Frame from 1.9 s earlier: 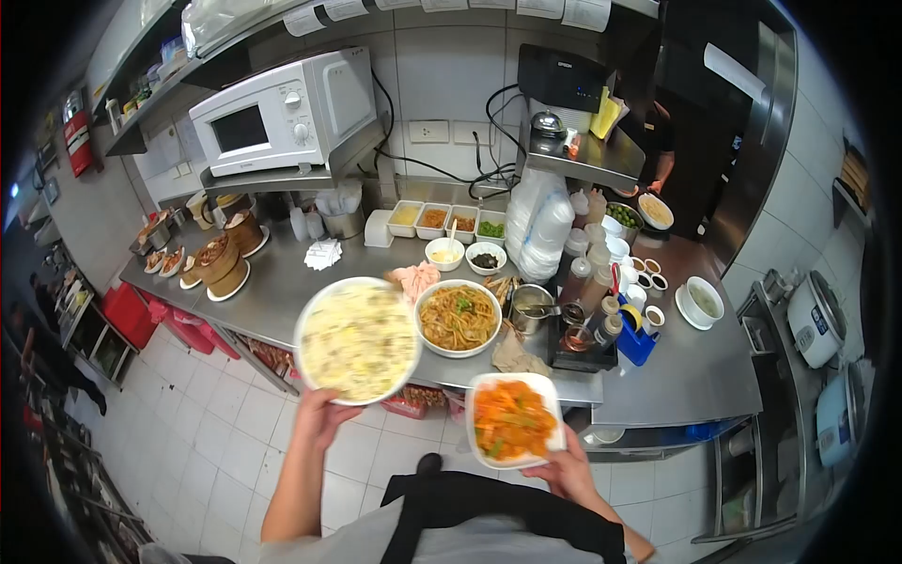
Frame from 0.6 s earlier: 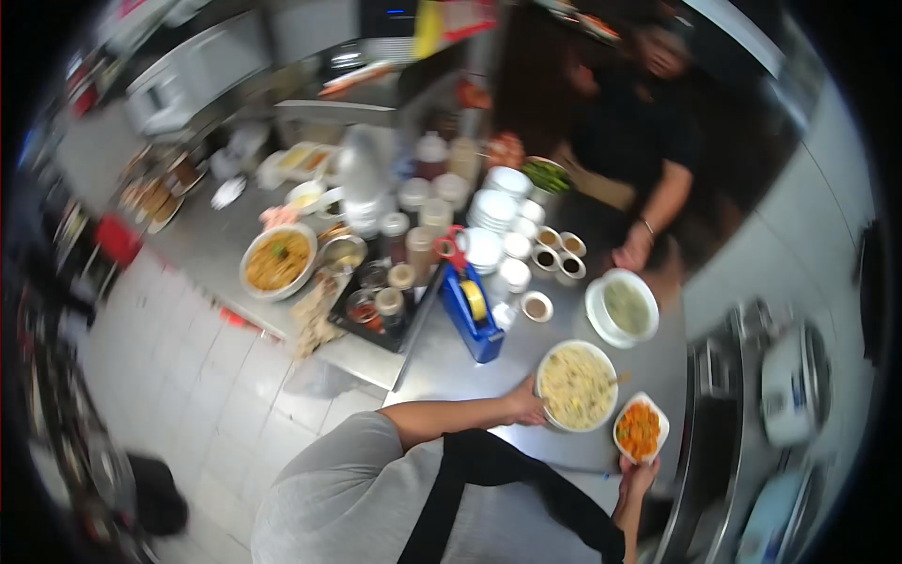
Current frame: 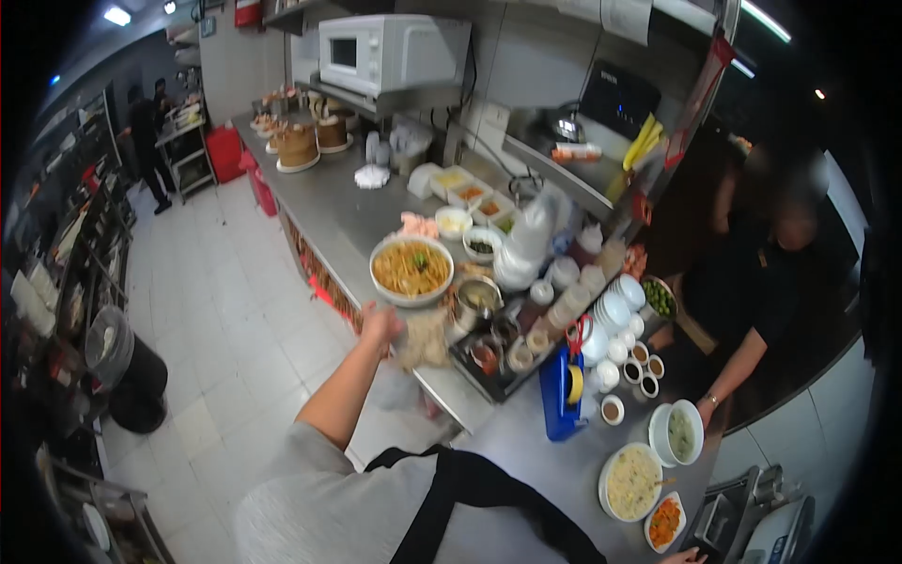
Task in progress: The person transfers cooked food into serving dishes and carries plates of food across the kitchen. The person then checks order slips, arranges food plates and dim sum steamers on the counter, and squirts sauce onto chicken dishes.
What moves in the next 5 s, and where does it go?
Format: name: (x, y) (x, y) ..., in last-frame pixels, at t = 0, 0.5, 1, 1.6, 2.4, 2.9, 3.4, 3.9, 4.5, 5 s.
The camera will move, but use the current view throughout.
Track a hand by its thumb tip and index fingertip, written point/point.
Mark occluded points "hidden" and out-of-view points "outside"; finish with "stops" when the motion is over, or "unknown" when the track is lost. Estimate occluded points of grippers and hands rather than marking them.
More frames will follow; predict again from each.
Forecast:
round white bowl of fried rice: (631, 482) (631, 482) (631, 482) (646, 477) (703, 408) stops
square white dish of orange stir-fry: (665, 522) (665, 522) (665, 522) (665, 522) (665, 522) (706, 474) (712, 465) stops
round white bowl of noodles: (411, 268) (388, 272) (387, 298) (633, 499) (687, 448) stops
wooden clothespin: hidden hidden hidden (717, 440) (717, 440) (717, 440) (736, 417) (764, 375) (401, 266) hidden
left hand: (393, 305)/(379, 302) (370, 297)/(368, 285) (329, 321)/(339, 298) (586, 510)/(587, 478) (666, 464)/(660, 448) (666, 462)/(657, 447) (678, 462)/(657, 445) (585, 490)/(581, 498) (265, 396)/(269, 406) (199, 290)/(203, 299)
right hand: (698, 547)/(706, 555) (665, 513)/(683, 519) (688, 524)/(697, 526) (655, 503)/(650, 500) (693, 548)/(690, 544) (718, 492)/(716, 489) (713, 436)/(710, 439) (760, 392)/(762, 385) (413, 285)/(410, 279) (419, 15)/(414, 14)

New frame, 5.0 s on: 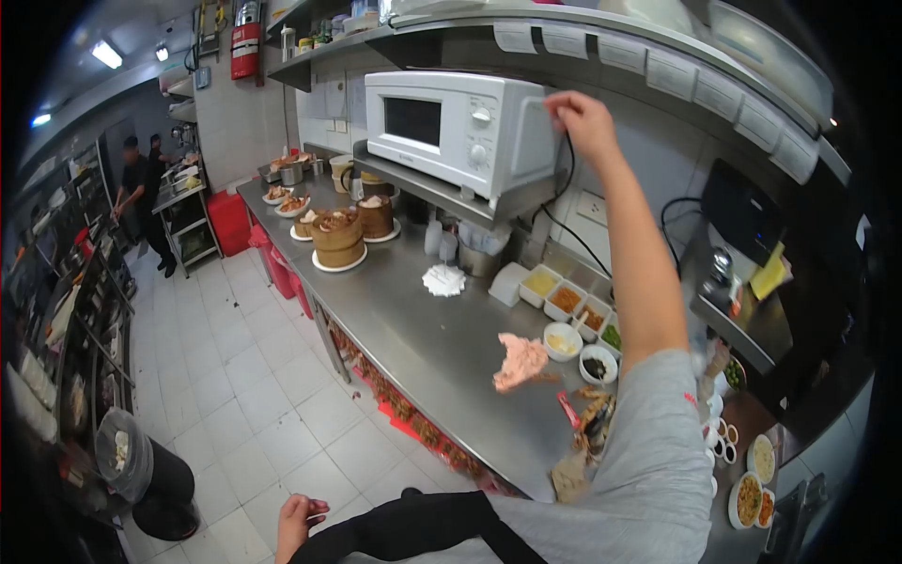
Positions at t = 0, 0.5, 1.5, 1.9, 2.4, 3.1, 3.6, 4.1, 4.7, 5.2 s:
white printed order slip: (513, 37) (387, 200) (425, 332) (426, 333) (427, 333) (427, 333) (483, 42) (484, 39) stops
white printed order slip: (622, 54) (622, 54) (622, 54) (622, 54) (622, 54) (622, 54) (622, 54) (622, 54) (608, 58) (596, 62)
left hand: (304, 498)/(313, 506) (306, 366)/(310, 370) (402, 334)/(412, 327) (402, 334)/(412, 327) (402, 334)/(407, 325) (387, 320)/(383, 305) stops
right hand: (557, 110)/(545, 104) (406, 209)/(404, 201) (429, 341)/(434, 327) (429, 341)/(435, 327) (430, 341)/(435, 327) (431, 341)/(434, 325) (485, 52)/(477, 41) (493, 23)/(492, 17) (550, 35)/(537, 20) (603, 72)/(623, 71)

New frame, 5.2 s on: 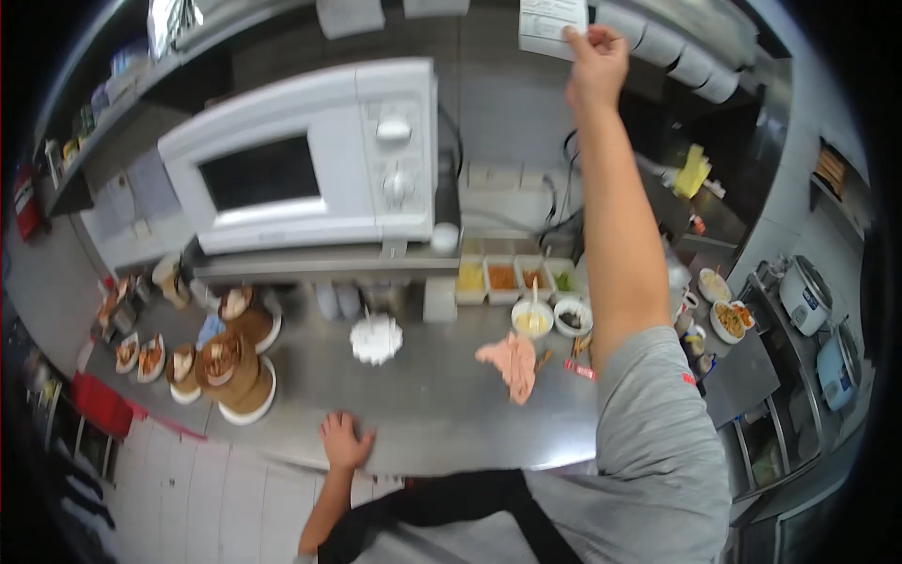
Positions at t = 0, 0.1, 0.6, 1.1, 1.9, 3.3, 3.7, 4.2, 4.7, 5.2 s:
white printed order slip: (552, 24) (539, 129) (449, 398) (448, 398) (490, 297) (543, 20) (591, 12) hidden hidden hidden
bamboo steamer stack of chicken feet on a plate: (234, 375) (234, 375) (234, 375) (234, 375) (234, 375) (234, 375) (234, 375) (234, 375) (238, 373) (258, 375)
left hand: (370, 433)/(354, 420) (366, 430)/(352, 418) (430, 414)/(430, 402) (424, 414)/(427, 404) (377, 436)/(367, 424) (379, 440)/(369, 429) (379, 439)/(366, 427) (231, 439)/(228, 440) (198, 387)/(209, 380) (210, 383)/(227, 373)
right hand: (567, 37)/(589, 35) (553, 133)/(560, 116) (460, 403)/(456, 391) (461, 403)/(456, 391) (505, 309)/(507, 296) (553, 22)/(544, 6) (569, 21)/(568, 6) (365, 386)/(352, 376) (257, 340)/(257, 346) (279, 351)/(274, 353)

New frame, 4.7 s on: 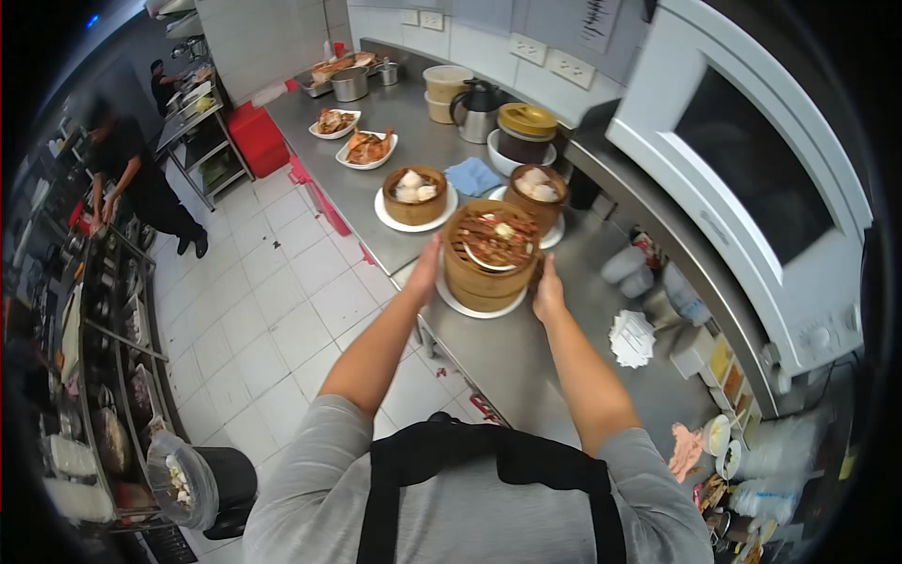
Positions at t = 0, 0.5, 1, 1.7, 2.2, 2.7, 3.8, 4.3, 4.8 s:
bamboo steamer stack of chicken feet on a plate: (489, 257) (511, 278) (571, 308) (592, 295) (575, 308) (566, 311) stops
tall bamboo dumpling steamer stack on a plate: (536, 199) (536, 199) (536, 199) (536, 199) (536, 199) (533, 202) (493, 238) (517, 220) (517, 220)
left hand: (433, 237)/(445, 233) (458, 248)/(477, 247) (527, 268)/(540, 265) (557, 241)/(566, 238) (538, 263)/(544, 260) (493, 210)/(489, 195) (449, 261)/(447, 240) (459, 261)/(461, 244) (518, 323)/(527, 305)
right hand: (549, 253)/(533, 249) (564, 284)/(549, 274) (627, 324)/(610, 306) (652, 311)/(637, 294) (632, 323)/(618, 313) (562, 190)/(569, 197) (526, 215)/(528, 222) (472, 321)/(474, 311) (456, 472)/(466, 466)

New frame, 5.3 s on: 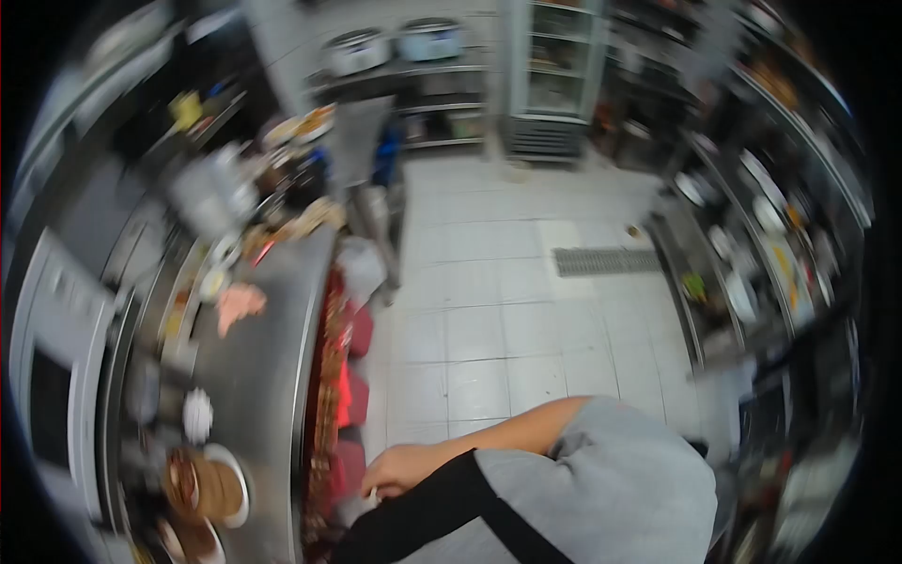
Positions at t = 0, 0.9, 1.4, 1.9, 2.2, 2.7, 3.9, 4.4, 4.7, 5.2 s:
tall bamboo dumpling steamer stack on a plate: (187, 541) (187, 541) (201, 541) (275, 550) (290, 468) (223, 326) stops
single bamboo dumpling steamer on a plate: outside outside outside outside outside outside (300, 517) (338, 348) (314, 298) (271, 272)
left hand: (271, 560)/(260, 556) outside outside outside (282, 540)/(264, 523) outside (302, 561)/(296, 556) (312, 377)/(314, 367) (285, 320)/(286, 312) (251, 288)/(249, 289)
right hand: (383, 497)/(367, 494) outside (229, 549)/(224, 533) (297, 562)/(291, 539) (312, 494)/(312, 472) (271, 434)/(268, 435) (296, 484)/(294, 495) (345, 302)/(344, 321) (340, 215)/(340, 224) (260, 178)/(258, 165)

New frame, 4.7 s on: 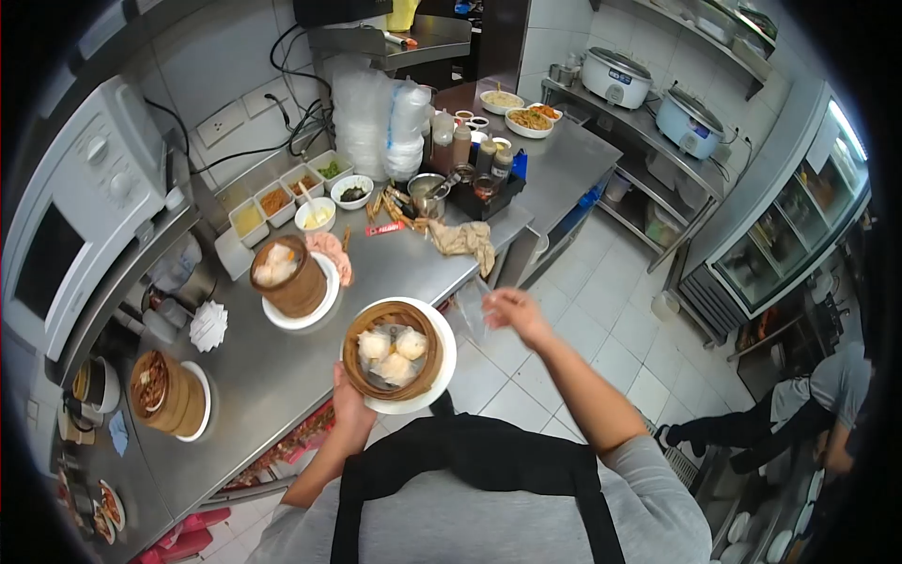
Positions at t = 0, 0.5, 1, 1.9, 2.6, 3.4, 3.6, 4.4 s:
single bamboo dumpling steamer on a plate: (395, 351) (375, 274) (393, 258) (390, 257) (404, 246) (405, 259) (407, 257) (389, 251)
squeeze bottle of brown sauce: hidden (443, 126) (484, 100) (449, 109) (400, 168) (445, 134) (453, 109) (437, 162)
left hand: (345, 360)/(354, 346) (336, 286)/(336, 279) (374, 280)/(369, 274) (366, 294)/(363, 282) (366, 285)/(365, 277) (380, 304)/(374, 298) (388, 301)/(380, 302) (366, 475)/(366, 463)
right hand: (493, 296)/(485, 300) (441, 149)/(449, 131) (475, 105)/(483, 86) (458, 122)/(440, 94) (411, 183)/(386, 183) (444, 139)/(422, 126) (454, 111)/(441, 93) (425, 128)/(423, 125)

